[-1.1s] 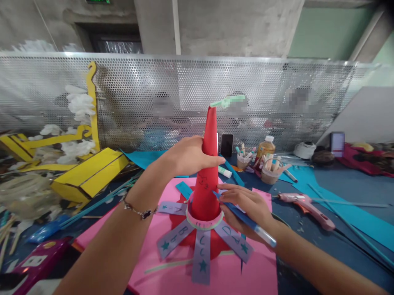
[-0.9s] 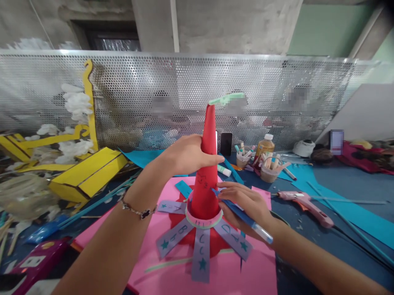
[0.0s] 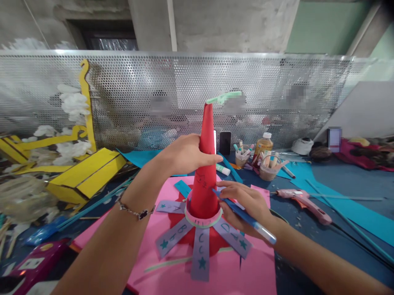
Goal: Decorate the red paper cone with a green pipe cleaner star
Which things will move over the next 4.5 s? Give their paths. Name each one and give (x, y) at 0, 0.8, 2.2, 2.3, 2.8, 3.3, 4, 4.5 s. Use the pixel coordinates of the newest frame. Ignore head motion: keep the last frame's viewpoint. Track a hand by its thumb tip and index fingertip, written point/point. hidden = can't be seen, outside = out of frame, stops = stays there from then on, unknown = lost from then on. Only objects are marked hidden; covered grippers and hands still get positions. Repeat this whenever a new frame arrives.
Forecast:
left hand: (223, 157)/(208, 161) (223, 157)/(208, 160) (223, 157)/(207, 159) (223, 157)/(207, 159) (223, 157)/(207, 160) (222, 157)/(207, 160) (218, 157)/(206, 153) (219, 161)/(207, 156)

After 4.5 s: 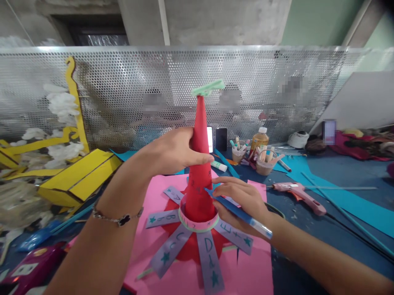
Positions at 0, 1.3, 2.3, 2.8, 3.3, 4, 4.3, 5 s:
blue pen: (239, 213) (242, 210) (241, 211) (240, 212) (244, 211) (248, 219) (244, 217) (245, 215)
right hand: (218, 202)/(214, 200) (219, 200)/(215, 196) (218, 201)/(215, 199) (220, 202)/(216, 202) (223, 201)/(220, 202) (224, 203)/(220, 206) (221, 202)/(218, 204) (222, 200)/(219, 201)

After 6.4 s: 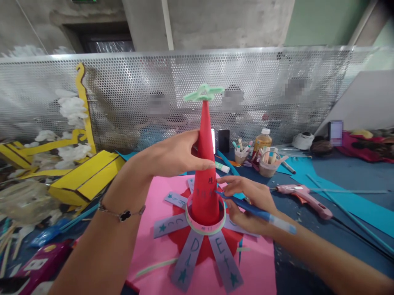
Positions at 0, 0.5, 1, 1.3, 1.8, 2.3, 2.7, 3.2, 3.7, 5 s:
left hand: (215, 164)/(208, 156) (216, 165)/(207, 155) (214, 165)/(208, 156) (214, 164)/(207, 156) (215, 164)/(208, 156) (216, 164)/(207, 156) (215, 164)/(207, 156) (215, 164)/(207, 155) (215, 164)/(208, 156) (219, 164)/(218, 150)

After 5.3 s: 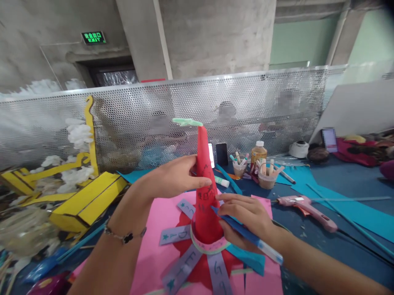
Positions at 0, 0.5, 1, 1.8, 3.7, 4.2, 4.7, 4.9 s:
red paper cone craft with green star and lettered strips: (207, 206) (207, 205) (206, 206) (206, 207) (209, 209) (206, 202) (204, 195) (199, 198)
blue pen: (247, 234) (245, 232) (243, 231) (245, 232) (256, 230) (243, 215) (241, 189) (238, 192)
right hand: (224, 219)/(219, 218) (223, 216)/(217, 215) (221, 217)/(215, 215) (225, 216)/(219, 215) (231, 216)/(226, 217) (225, 207)/(221, 193) (241, 201)/(228, 189) (241, 202)/(228, 192)

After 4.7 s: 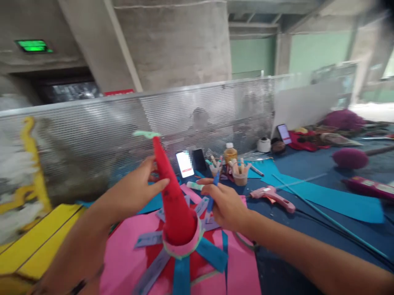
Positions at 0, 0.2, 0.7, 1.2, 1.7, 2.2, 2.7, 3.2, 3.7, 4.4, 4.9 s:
red paper cone craft with green star and lettered strips: (177, 209) (170, 215) (164, 215) (165, 210) (169, 210) (170, 207) (167, 214) (168, 215) (167, 216) (168, 214) (169, 213)
blue pen: (213, 194) (211, 197) (210, 190) (211, 196) (205, 203) (207, 201) (207, 201) (212, 199) (214, 204) (215, 222) (209, 227)
left hand: (171, 179)/(169, 163) (169, 177)/(164, 176) (172, 174)/(167, 178) (160, 167)/(154, 166) (169, 176)/(168, 174) (169, 170)/(164, 168) (174, 192)/(152, 204) (193, 220)/(184, 227) (171, 198)/(152, 210) (178, 187)/(172, 185) (179, 189)/(173, 190)
right hand: (215, 205)/(200, 197) (216, 207)/(202, 199) (208, 203)/(198, 191) (212, 205)/(200, 197) (203, 216)/(193, 196) (197, 212)/(198, 197) (199, 211)/(200, 201) (205, 208)/(203, 200) (204, 205)/(207, 203) (203, 219)/(191, 213) (197, 225)/(185, 222)

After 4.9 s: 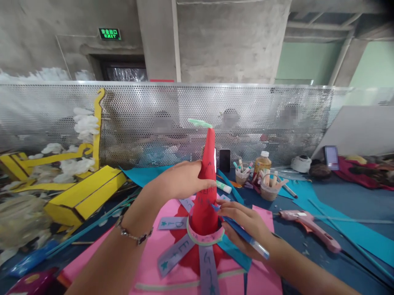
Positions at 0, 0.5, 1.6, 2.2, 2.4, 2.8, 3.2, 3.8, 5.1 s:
red paper cone craft with green star and lettered strips: (206, 202) (205, 202) (206, 202) (207, 202) (207, 203) (210, 178) stops
blue pen: (240, 231) (238, 229) (243, 235) (252, 234) (252, 221) (250, 194) (253, 190) (254, 189) (270, 203)
left hand: (216, 182)/(207, 181) (216, 182)/(207, 184) (216, 182)/(205, 183) (214, 183)/(204, 183) (211, 188)/(187, 194) (245, 216)/(230, 224) (225, 203)/(231, 204) (247, 196)/(240, 193) (235, 202)/(244, 196)
right hand: (226, 224)/(216, 216) (225, 223)/(216, 216) (228, 229)/(219, 222) (234, 220)/(226, 214) (238, 208)/(230, 208) (235, 212)/(237, 189) (238, 206)/(239, 187) (241, 200)/(244, 186) (268, 197)/(254, 202)

